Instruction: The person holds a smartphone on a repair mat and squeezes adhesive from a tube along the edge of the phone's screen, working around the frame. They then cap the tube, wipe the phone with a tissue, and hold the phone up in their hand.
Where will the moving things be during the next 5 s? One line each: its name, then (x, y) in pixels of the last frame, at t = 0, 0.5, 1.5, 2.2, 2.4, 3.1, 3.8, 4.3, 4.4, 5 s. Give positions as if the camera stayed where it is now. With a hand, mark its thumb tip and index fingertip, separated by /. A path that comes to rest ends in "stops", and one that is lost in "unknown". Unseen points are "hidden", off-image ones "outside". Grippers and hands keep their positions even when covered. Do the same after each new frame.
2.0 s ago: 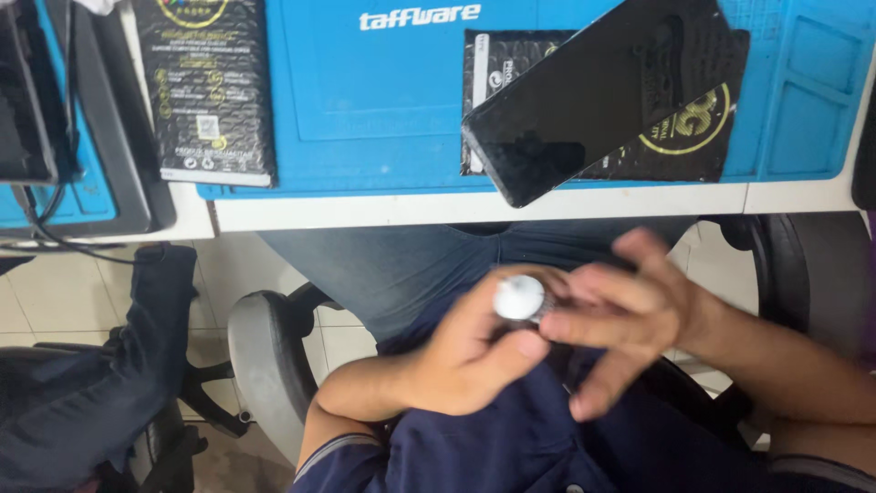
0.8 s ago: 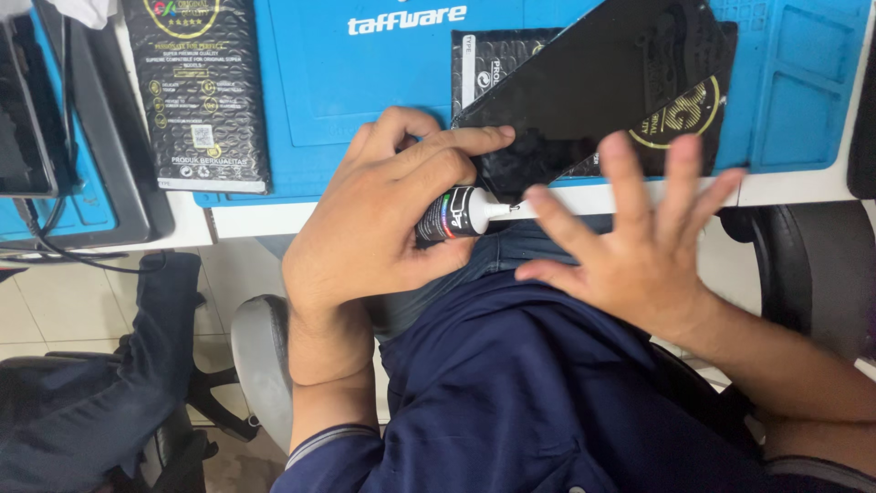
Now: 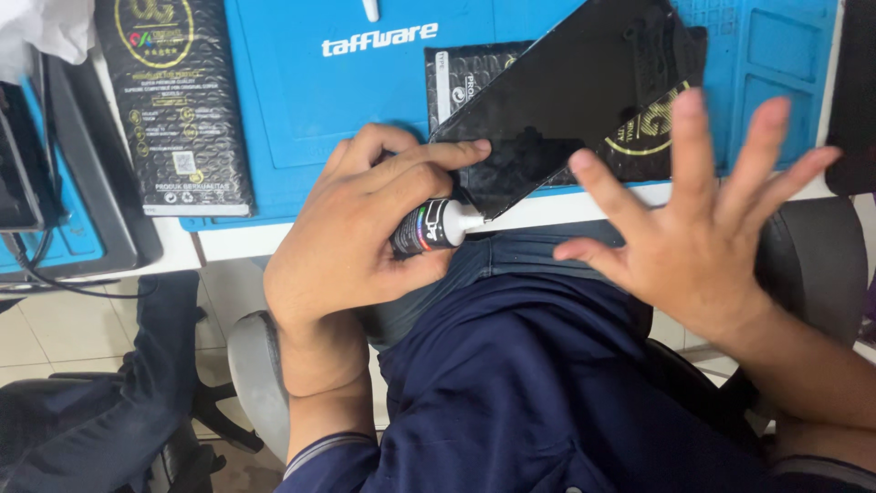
black smartphone: (558, 104) (574, 86) (562, 118) (560, 127) (558, 128) (551, 143) (551, 143) (554, 135) (552, 131) (552, 119)
black adhesive tube with white nozzle: (422, 229) (425, 222) (406, 235) (435, 249) (434, 248) (442, 292) (650, 294) (822, 203) (820, 216) (781, 231)
left hand: (443, 256)/(437, 205) (453, 245)/(442, 199) (443, 243)/(415, 207) (466, 259)/(449, 223) (463, 262)/(446, 226) (476, 320)/(461, 270) (631, 327)/(642, 304) (449, 197)/(455, 138) (480, 220)/(488, 148) (480, 200)/(495, 130)
right hand: (578, 260)/(593, 173) (562, 277)/(565, 177) (620, 237)/(715, 136) (587, 266)/(617, 184) (536, 279)/(536, 192) (588, 267)/(632, 228) (639, 295)/(691, 247) (724, 197)/(805, 105) (715, 196)/(799, 109) (665, 214)/(726, 142)

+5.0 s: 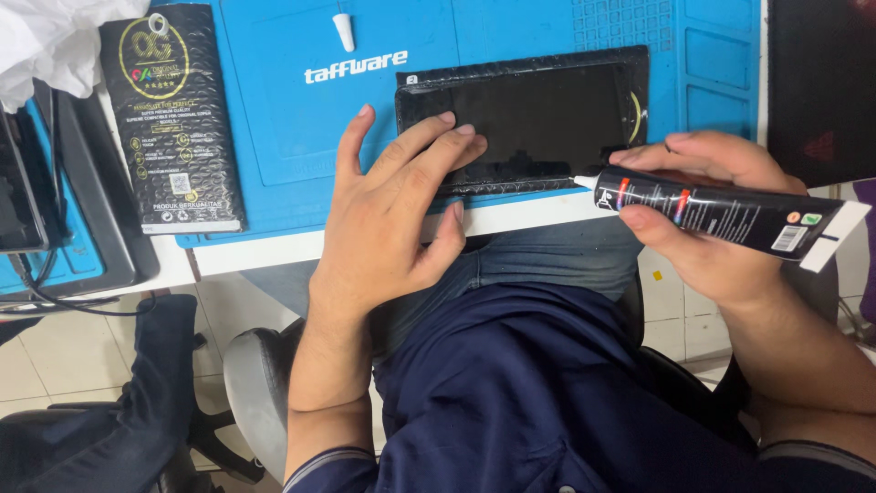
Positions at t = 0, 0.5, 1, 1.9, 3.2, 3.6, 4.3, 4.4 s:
black adhesive tube with white nozzle: (725, 215) (714, 217) (716, 220) (730, 224) (747, 222) (762, 220) (770, 217) (771, 216)
right hand: (625, 207)/(669, 138) (626, 207)/(670, 135) (628, 208)/(674, 142) (638, 219)/(684, 151) (655, 213)/(704, 147) (668, 205)/(718, 141) (671, 208)/(724, 143) (677, 207)/(730, 141)

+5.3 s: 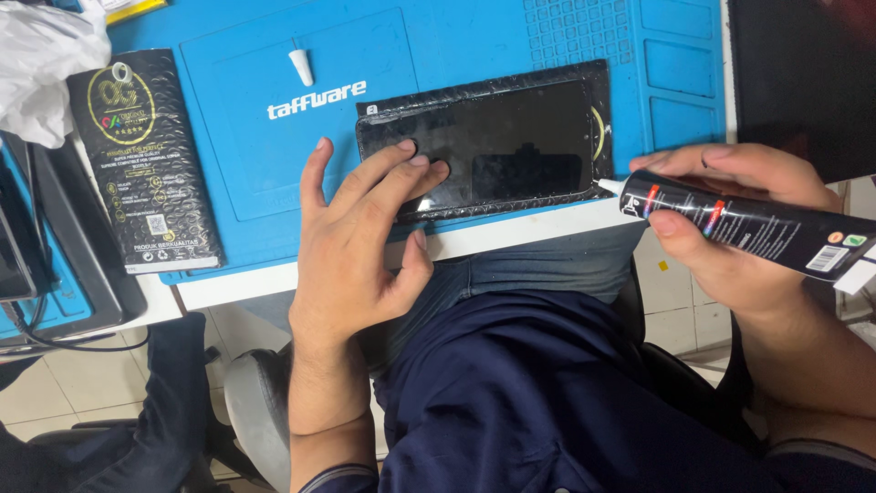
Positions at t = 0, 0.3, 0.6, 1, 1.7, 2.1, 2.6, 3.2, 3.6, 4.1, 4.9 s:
black adhesive tube with white nozzle: (746, 227) (748, 221) (748, 212) (744, 193) (669, 318) (345, 336) (214, 259) (227, 261) (247, 263) (273, 260) (272, 259)
left hand: (415, 230)/(421, 168) (416, 229)/(419, 167) (415, 226)/(417, 164) (415, 218)/(415, 156) (541, 361)/(550, 285) (288, 390)/(367, 307) (147, 281)/(222, 219) (163, 279)/(238, 220) (197, 269)/(264, 215) (237, 255)/(293, 215) (236, 250)/(291, 209)
right hand: (655, 214)/(706, 151) (655, 205)/(707, 144) (654, 199)/(708, 138) (653, 187)/(707, 124) (595, 327)/(690, 295) (562, 273)/(610, 215) (534, 282)/(541, 201) (528, 291)/(526, 207) (573, 279)/(589, 195) (569, 277)/(589, 180) (580, 276)/(589, 185)

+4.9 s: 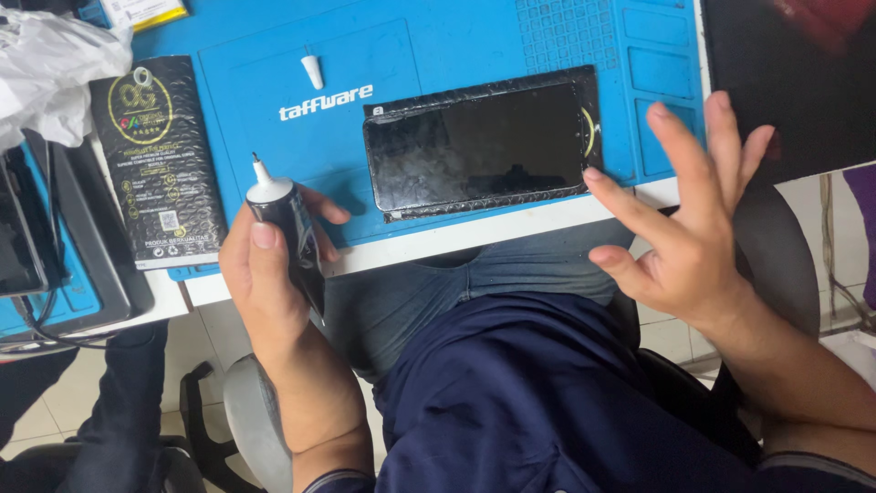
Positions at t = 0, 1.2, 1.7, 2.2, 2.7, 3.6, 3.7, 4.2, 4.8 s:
black adhesive tube with white nozzle: (290, 240) (314, 240) (313, 244) (306, 249) stops
left hand: (260, 226)/(307, 196) (303, 215)/(338, 201) (303, 220)/(338, 205) (296, 225)/(336, 205) (300, 215)/(335, 201) (293, 221)/(329, 203) stops
right hand: (582, 258)/(587, 175) (569, 264)/(567, 184) (540, 275)/(506, 198) (577, 279)/(539, 201) (589, 267)/(556, 189) (524, 280)/(463, 207) (539, 281)/(486, 203) (589, 279)/(573, 180) (568, 245)/(576, 150)

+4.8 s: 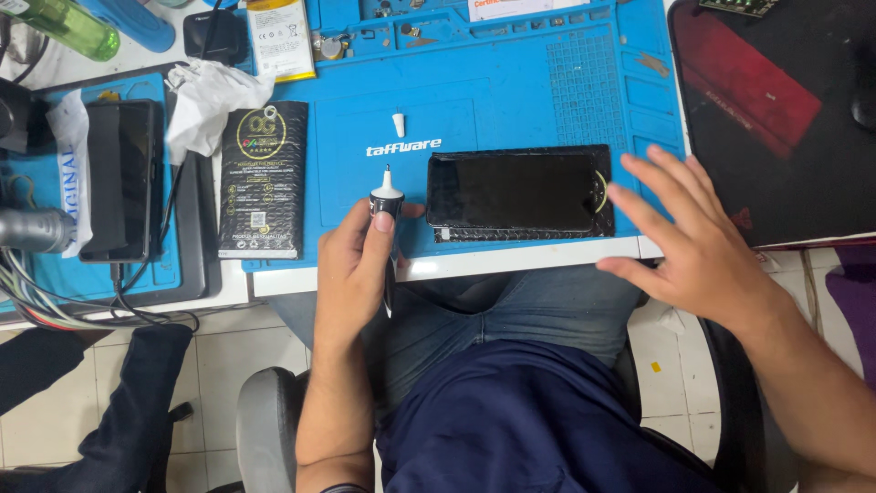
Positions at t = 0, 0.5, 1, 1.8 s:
black smartphone: (513, 192) (515, 199) (462, 239) (462, 239)
black adhesive tube with white nozzle: (386, 238) (385, 240) (360, 263) (387, 310)
small white tube cap: (398, 125) (398, 125) (398, 125) (507, 192)
left hand: (387, 211)/(411, 209) (378, 216)/(405, 208) (357, 256)/(380, 229) (405, 320)/(403, 257)
right hand: (598, 270)/(609, 191) (565, 245)/(587, 145) (383, 170)/(355, 106) (473, 251)/(436, 170)

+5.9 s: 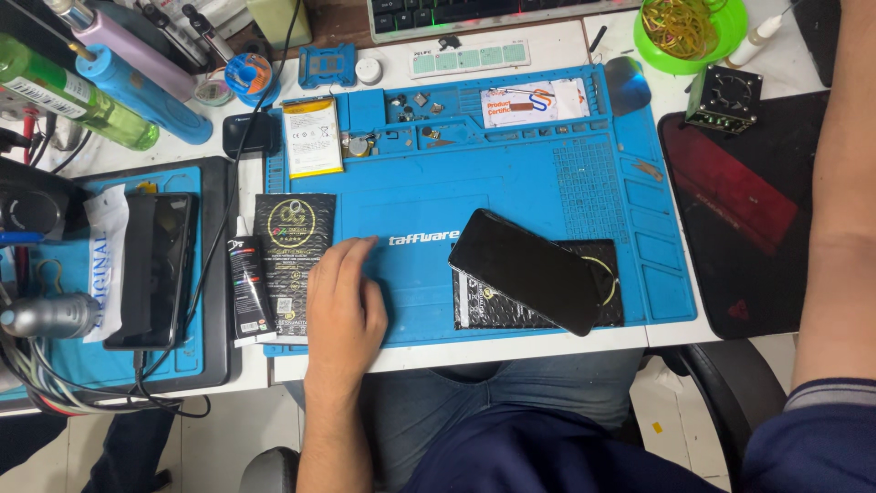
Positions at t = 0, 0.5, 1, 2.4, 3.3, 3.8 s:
crumpled white tissue: hidden hidden hidden (576, 411) (602, 383) (596, 380)
left hand: (363, 279)/(369, 238) (364, 280)/(371, 240) (361, 285)/(368, 246) (567, 422)/(555, 365) (574, 376)/(587, 342) (569, 380)/(580, 335)

